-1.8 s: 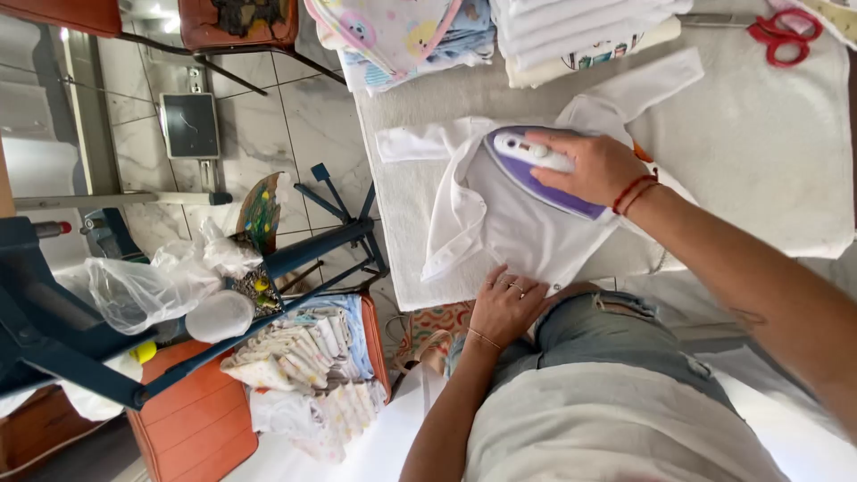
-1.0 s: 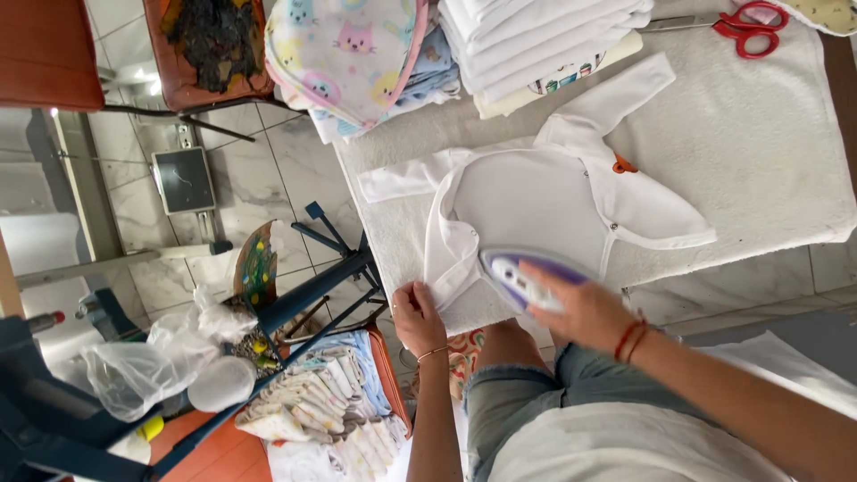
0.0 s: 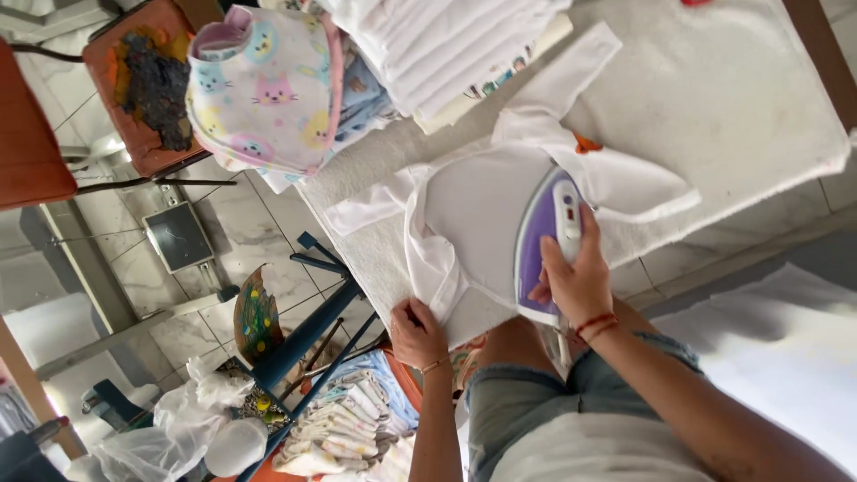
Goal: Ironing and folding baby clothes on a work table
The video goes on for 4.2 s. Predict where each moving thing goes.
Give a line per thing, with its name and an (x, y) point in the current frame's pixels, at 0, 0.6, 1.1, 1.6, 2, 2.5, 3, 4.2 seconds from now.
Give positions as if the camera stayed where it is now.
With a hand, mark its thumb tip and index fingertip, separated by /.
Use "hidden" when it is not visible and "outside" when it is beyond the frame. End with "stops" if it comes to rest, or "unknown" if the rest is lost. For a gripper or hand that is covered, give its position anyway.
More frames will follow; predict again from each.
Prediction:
purple and white iron: (549, 244) (512, 294) (522, 197) (478, 227) (484, 242) (531, 271) (494, 271) (767, 157)
white long-sleeved baby shirt: (493, 214) (515, 212) (504, 218) (515, 199) (512, 200) (502, 201) (494, 204) (505, 203)
left hand: (411, 300)/(410, 303) (411, 303)/(412, 306) (432, 210)/(414, 186) (411, 181)/(402, 167) (397, 179)/(400, 169) (394, 181)/(399, 170) (391, 181)/(398, 171) (553, 226)/(555, 208)
right hand: (547, 242)/(579, 205) (489, 313)/(490, 260) (494, 183)/(527, 145) (445, 235)/(469, 190) (449, 260)/(454, 209) (507, 292)/(494, 250) (467, 288)/(471, 238) (772, 132)/(792, 93)

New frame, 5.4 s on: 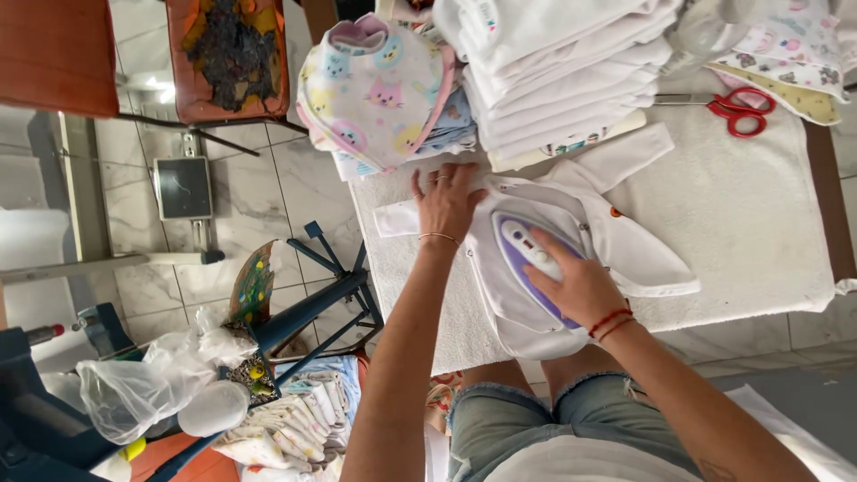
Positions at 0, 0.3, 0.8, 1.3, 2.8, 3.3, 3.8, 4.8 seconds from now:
purple and white iron: (540, 265) (551, 269) (518, 256) (502, 267) (519, 255) (521, 277) (474, 226) (475, 236)
left hand: (483, 194)/(473, 171) (451, 194)/(435, 196) (439, 189)/(429, 192) (440, 192)/(431, 192) (440, 194)/(428, 195) (442, 193)/(430, 193) (440, 189)/(429, 192) (378, 235)/(359, 233)
right hand: (523, 274)/(529, 236) (539, 278)/(545, 235) (506, 265)/(513, 225) (502, 278)/(495, 239) (513, 262)/(516, 221) (519, 297)/(515, 253) (457, 224)/(472, 188) (459, 231)/(479, 197)

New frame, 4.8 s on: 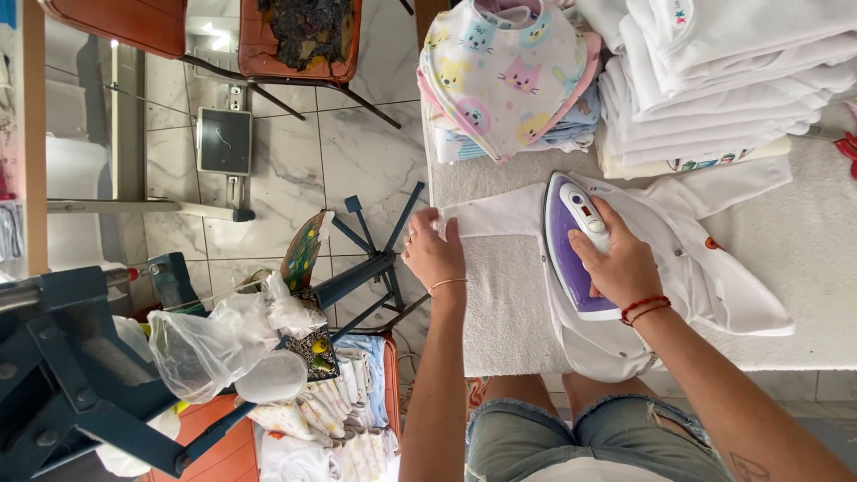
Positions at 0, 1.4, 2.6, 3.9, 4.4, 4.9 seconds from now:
purple and white iron: (584, 244) (491, 202) (502, 218) (468, 195) outside outside
white long-sleeved baby shirt: (623, 254) (623, 254) (623, 254) (623, 254) (627, 272) (616, 263)
left hand: (455, 223)/(436, 218) (443, 322)/(432, 302) (446, 321)/(436, 304) (449, 321)/(438, 305) (583, 323)/(597, 306) (655, 196)/(663, 187)
right hand: (571, 236)/(592, 202) (470, 226)/(443, 194) (484, 242)/(445, 216) (446, 228)/(430, 193) outside outside

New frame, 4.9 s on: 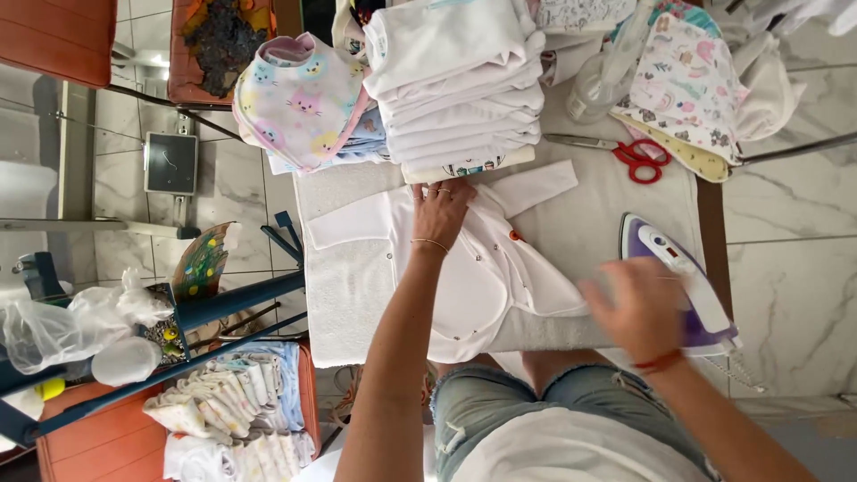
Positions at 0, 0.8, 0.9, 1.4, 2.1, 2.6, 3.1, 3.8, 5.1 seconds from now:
purple and white iron: (676, 285) (676, 285) (676, 285) (676, 285) (676, 285) (676, 285) (676, 285) (650, 310) (496, 264)
white long-sleeved baby shirt: (462, 261) (433, 322) (434, 301) (427, 296) stops
left hand: (467, 200)/(470, 192) (426, 259)/(407, 251) (441, 233)/(427, 229) (552, 328)/(545, 309) (533, 303)/(519, 300) (501, 307)/(503, 316) (520, 324)/(517, 331) (496, 244)/(510, 240) (417, 219)/(408, 220)
right hand: (584, 282)/(601, 264) (547, 284)/(551, 277) (549, 260)/(557, 255) (673, 264)/(694, 263) (533, 281)/(543, 284) (541, 285)/(554, 291) (562, 290)/(568, 291) (620, 311)/(634, 276) (465, 266)/(471, 234)

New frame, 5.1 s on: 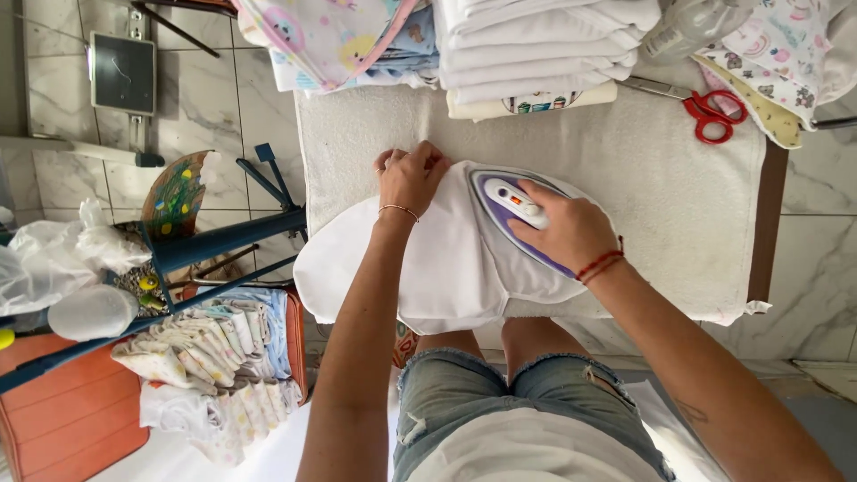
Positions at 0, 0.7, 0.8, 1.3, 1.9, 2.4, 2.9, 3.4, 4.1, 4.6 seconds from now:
purple and white iron: (529, 221) (512, 224) (492, 220) (487, 225) (551, 278) (589, 265) (583, 270) (597, 280) (626, 287) (611, 268)
left hand: (449, 163)/(436, 163) (443, 156)/(436, 158) (439, 153)/(432, 155) (440, 153)/(434, 157) (441, 155)/(436, 159) (435, 153)/(432, 163) (439, 154)/(434, 161) (465, 152)/(462, 154) (511, 184)/(561, 180) (573, 180)/(545, 184)
right hand: (513, 223)/(520, 186) (504, 229)/(518, 187) (474, 222)/(490, 182) (464, 224)/(484, 184) (549, 305)/(528, 260) (586, 296)/(569, 250) (574, 311)/(544, 279) (579, 301)/(584, 254) (608, 278)/(640, 259) (598, 279)/(622, 241)

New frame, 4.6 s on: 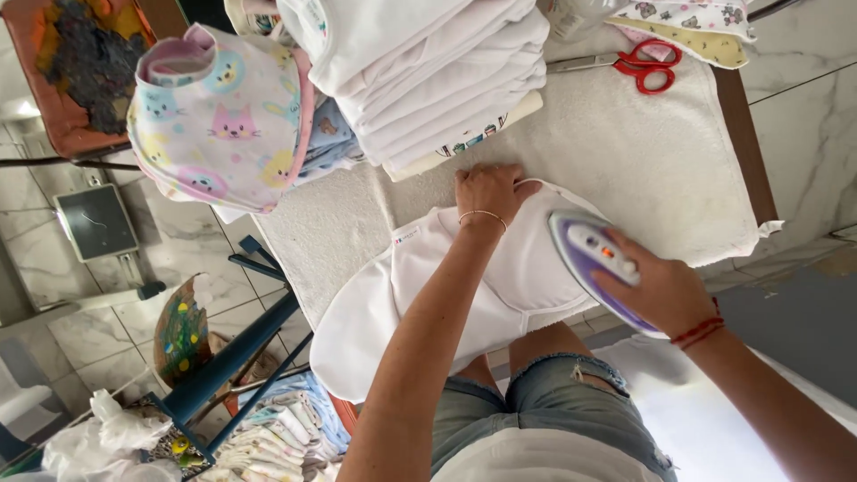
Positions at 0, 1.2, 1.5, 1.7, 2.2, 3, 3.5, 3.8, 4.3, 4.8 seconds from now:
purple and white iron: (607, 268) (503, 232) (563, 284) (549, 270) (562, 278) (702, 246) stops
white long-sleeved baby shirt: (462, 278) (456, 282) (453, 281) (455, 281) (454, 279) (458, 376) (447, 392) (423, 367) (473, 358) (470, 318)
left hand: (539, 182)/(514, 194) (428, 214)/(422, 205) (429, 208)/(423, 202) (430, 209)/(423, 203) (431, 219)/(423, 206) (482, 465)/(505, 449) outside (460, 479)/(456, 480) (410, 453)/(407, 415) (345, 353)/(322, 352)
right hand: (599, 277)/(608, 228) (499, 254)/(482, 213) (562, 323)/(528, 291) (540, 298)/(509, 270) (560, 314)/(526, 289) (528, 368)/(478, 394) (471, 463)/(494, 474) (484, 443)/(407, 448) (553, 419)/(545, 424) (529, 282)/(545, 270)

